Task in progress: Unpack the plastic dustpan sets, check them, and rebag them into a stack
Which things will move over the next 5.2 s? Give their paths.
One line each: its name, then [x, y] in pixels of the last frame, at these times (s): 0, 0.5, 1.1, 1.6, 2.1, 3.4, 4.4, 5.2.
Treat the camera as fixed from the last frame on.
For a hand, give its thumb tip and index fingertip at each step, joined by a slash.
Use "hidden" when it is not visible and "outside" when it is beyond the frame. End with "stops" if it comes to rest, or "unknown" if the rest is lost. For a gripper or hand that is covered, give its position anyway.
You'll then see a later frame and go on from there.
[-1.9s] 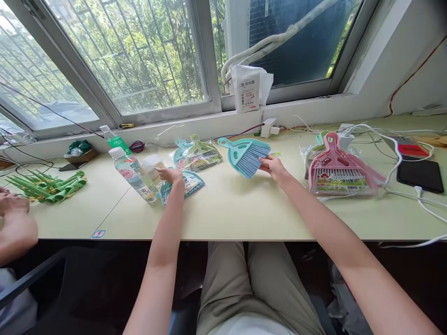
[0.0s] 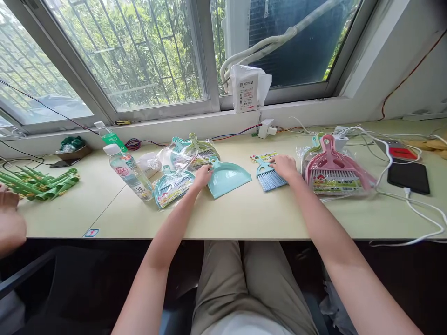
teal dustpan: [228, 178] [220, 176] [240, 193] [237, 190] [229, 169] [227, 160] [236, 160] [229, 168]
teal hand brush: [270, 176] [247, 176] [238, 189] [237, 187] [229, 168] [227, 158] [235, 158] [227, 166]
colorful paper label: [263, 157] [263, 157] [263, 157] [263, 157] [259, 162] [238, 163] [239, 164] [231, 170]
clear plastic bag: [174, 160] [174, 160] [174, 160] [174, 160] [174, 160] [174, 160] [192, 156] [189, 168]
left hand: [212, 171]/[214, 170] [215, 163]/[219, 163] [235, 175]/[234, 178] [232, 175]/[234, 174] [224, 170]/[220, 162] [226, 167]/[215, 153] [192, 165]/[204, 161] [198, 172]/[196, 170]
right hand: [270, 165]/[270, 164] [247, 158]/[249, 158] [236, 176]/[236, 177] [234, 171]/[236, 170] [253, 167]/[254, 168] [238, 164]/[238, 161] [243, 165]/[244, 162] [239, 170]/[238, 167]

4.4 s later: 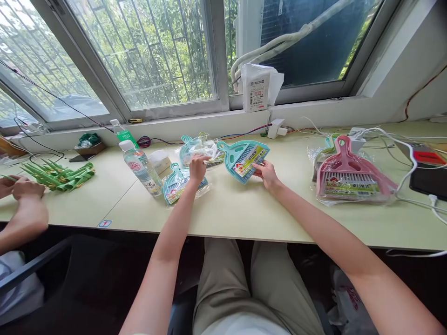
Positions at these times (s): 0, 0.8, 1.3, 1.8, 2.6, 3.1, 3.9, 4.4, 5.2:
teal dustpan: [244, 158] [237, 166] [239, 167] [237, 168] [240, 160] [246, 154] [239, 156] [243, 156] [245, 159]
teal hand brush: [244, 156] [236, 164] [238, 165] [236, 166] [239, 157] [244, 151] [238, 153] [242, 154] [244, 157]
colorful paper label: [250, 161] [243, 167] [244, 167] [242, 168] [244, 163] [250, 158] [244, 160] [248, 159] [251, 160]
clear plastic bag: [202, 153] [198, 165] [200, 163] [199, 163] [219, 144] [226, 138] [220, 143] [209, 142] [209, 157]
left hand: [201, 162]/[212, 159] [205, 170]/[204, 167] [208, 168]/[209, 168] [202, 169]/[205, 170] [223, 161]/[225, 157] [226, 158]/[214, 144] [223, 155]/[230, 155] [209, 152]/[205, 145] [223, 166]/[217, 157]

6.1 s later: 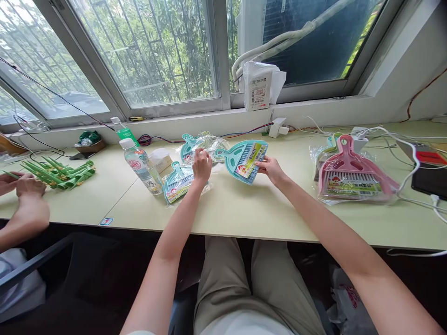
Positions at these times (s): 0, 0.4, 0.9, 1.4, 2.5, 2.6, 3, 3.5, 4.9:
teal dustpan: [244, 159] [244, 158] [239, 165] [245, 157] [248, 149] [250, 147] [247, 150] [248, 150] [239, 159]
teal hand brush: [244, 157] [242, 156] [238, 162] [243, 154] [247, 148] [250, 146] [246, 149] [247, 149] [239, 157]
colorful paper label: [250, 160] [249, 160] [243, 166] [247, 165] [252, 156] [255, 153] [252, 157] [252, 157] [241, 164]
clear plastic bag: [209, 149] [212, 148] [224, 154] [239, 153] [249, 148] [251, 146] [248, 149] [249, 149] [241, 158]
left hand: [209, 156]/[210, 157] [212, 155]/[213, 156] [234, 163]/[234, 166] [243, 167]/[248, 158] [248, 170]/[253, 165] [247, 166]/[252, 163] [240, 160]/[243, 157] [243, 164]/[242, 161] unknown
right hand: [253, 163]/[253, 159] [252, 162]/[252, 158] [242, 167]/[244, 164] [246, 165]/[249, 162] [253, 157]/[257, 155] [255, 157]/[259, 155] [251, 158]/[255, 155] [252, 160]/[256, 155] [259, 156]/[259, 158]

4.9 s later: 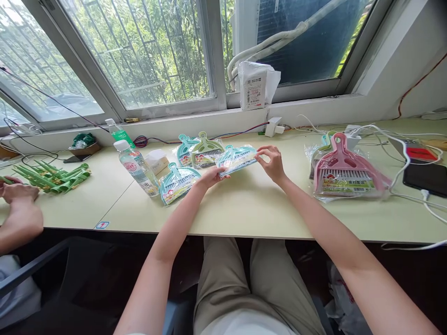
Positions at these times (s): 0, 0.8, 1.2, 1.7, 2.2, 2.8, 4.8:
teal dustpan: [236, 159] [238, 158] [235, 158] [237, 157] [240, 155] [243, 151] [276, 146]
teal hand brush: [235, 157] [237, 156] [235, 157] [237, 155] [239, 153] [243, 149] [275, 145]
colorful paper label: [238, 164] [241, 164] [238, 163] [240, 163] [242, 163] [244, 160] [277, 151]
clear plastic bag: [237, 158] [239, 158] [237, 158] [238, 157] [240, 155] [244, 152] [277, 146]
green dustpan: [207, 152] [207, 152] [207, 152] [207, 152] [207, 152] [207, 152] [218, 161]
green hand brush: [206, 150] [206, 150] [206, 150] [206, 150] [206, 150] [206, 150] [218, 160]
colorful paper label: [207, 159] [207, 159] [207, 159] [207, 159] [207, 159] [207, 159] [215, 166]
clear plastic bag: [207, 153] [207, 153] [207, 153] [207, 153] [207, 153] [207, 153] [220, 162]
right hand: [255, 156]/[256, 158] [256, 155]/[256, 158] [251, 160]/[252, 163] [255, 156]/[251, 157] [253, 161]/[252, 155] [257, 157]/[258, 155] [235, 159]/[236, 156]

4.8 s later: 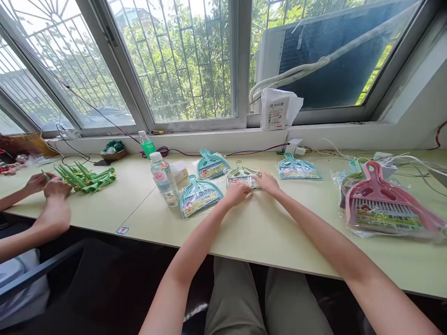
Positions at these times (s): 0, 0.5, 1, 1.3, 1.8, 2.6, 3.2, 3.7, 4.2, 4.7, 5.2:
green dustpan: [243, 178] [259, 188] [262, 183] [256, 176] [259, 177] [258, 176] [264, 185] [250, 186] [246, 188] [263, 199] [269, 207]
green hand brush: [242, 177] [258, 187] [261, 182] [255, 175] [260, 177] [258, 176] [263, 188] [280, 194] [295, 199] [266, 196] [267, 203]
colorful paper label: [244, 183] [265, 196] [275, 189] [271, 183] [284, 188] [291, 189] [338, 208] stops
clear plastic bag: [244, 179] [262, 189] [268, 183] [262, 176] [264, 173] [202, 169] stops
left hand: [246, 191]/[252, 194] [261, 193]/[268, 195] [250, 176]/[245, 171] [242, 171]/[237, 167] [242, 170]/[244, 175] [248, 173]/[246, 166] [255, 177]/[256, 174] [237, 176]/[240, 176] [233, 182]/[233, 182] [261, 184]/[259, 180] [265, 189]/[257, 189]
right hand: [255, 176]/[256, 174] [272, 194]/[274, 191] [281, 173]/[277, 172] [279, 173]/[275, 183] [271, 179]/[277, 175] [275, 179]/[278, 176] [265, 182]/[264, 180] unknown

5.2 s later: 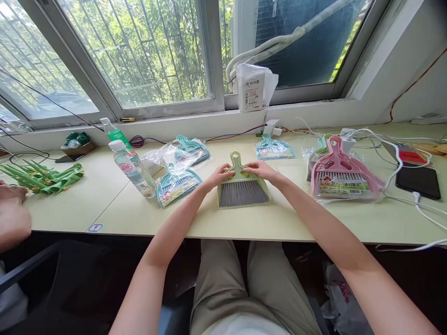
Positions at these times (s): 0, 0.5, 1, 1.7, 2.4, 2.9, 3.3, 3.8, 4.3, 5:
green dustpan: [242, 188] [237, 188] [238, 175] [232, 169] [236, 167] [235, 166] [234, 165] [229, 155] [240, 160] [241, 168]
green hand brush: [240, 185] [237, 185] [238, 176] [232, 170] [235, 166] [235, 165] [234, 164] [228, 154] [239, 159] [240, 167]
colorful paper label: [281, 180] [281, 180] [283, 178] [280, 180] [242, 169] [239, 174] [239, 172] [239, 160] [249, 165] [249, 170]
clear plastic bag: [171, 157] [171, 157] [171, 157] [171, 157] [171, 157] [171, 157] [171, 157] [171, 157] [171, 156] [197, 161]
left hand: [238, 171]/[232, 172] [235, 174]/[228, 173] [234, 176]/[232, 170] [227, 167]/[224, 164] [228, 163]/[228, 162] [232, 174]/[227, 160] [233, 173]/[226, 155] [228, 165]/[219, 148] [206, 160]/[205, 151] [209, 168]/[209, 165]
right hand: [241, 170]/[240, 170] [238, 173]/[239, 171] [271, 169]/[271, 163] [267, 173]/[265, 170] [249, 163]/[253, 162] [246, 168]/[250, 168] [246, 163]/[250, 164] [242, 159]/[238, 168] [245, 164]/[246, 164] [248, 169]/[248, 168]

